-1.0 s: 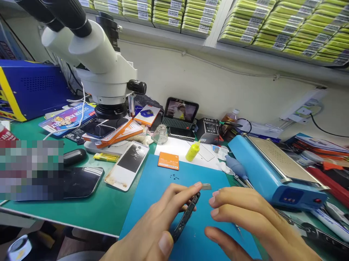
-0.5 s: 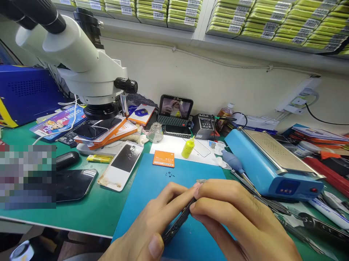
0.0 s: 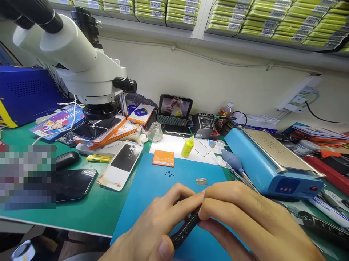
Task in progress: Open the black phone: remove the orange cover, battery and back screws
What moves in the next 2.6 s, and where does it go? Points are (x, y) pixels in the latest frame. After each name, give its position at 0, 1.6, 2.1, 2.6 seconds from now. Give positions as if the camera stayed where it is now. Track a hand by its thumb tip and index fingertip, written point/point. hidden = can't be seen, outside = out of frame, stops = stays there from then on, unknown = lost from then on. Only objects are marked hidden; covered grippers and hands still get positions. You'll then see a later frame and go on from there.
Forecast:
black phone: (187, 226) (194, 246) (208, 258) (179, 222)
left hand: (177, 251)/(217, 208) (192, 242)/(206, 225) (199, 239)/(207, 229) (178, 228)/(196, 202)

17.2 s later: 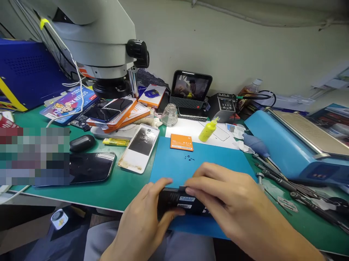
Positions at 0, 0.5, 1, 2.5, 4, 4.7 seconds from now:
left hand: (176, 206)/(170, 181) (178, 206)/(173, 186) (176, 208)/(170, 189) (176, 207)/(171, 187) (176, 206)/(172, 188) (176, 206)/(172, 189)
right hand: (193, 184)/(184, 194) (187, 178)/(184, 194) (190, 187)/(181, 194) (190, 183)/(183, 196) (199, 188)/(188, 199) (184, 181)/(194, 199)

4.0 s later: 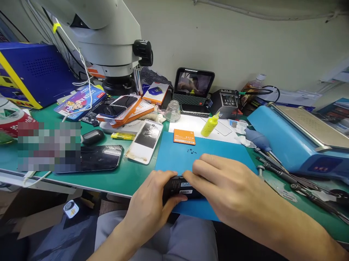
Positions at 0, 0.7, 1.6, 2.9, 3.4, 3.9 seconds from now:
left hand: (180, 191)/(176, 176) (180, 192)/(176, 177) (179, 191)/(175, 173) (181, 190)/(174, 174) (178, 190)/(173, 184) (177, 186)/(173, 180)
right hand: (201, 173)/(191, 184) (187, 169)/(196, 185) (187, 166)/(188, 182) unknown

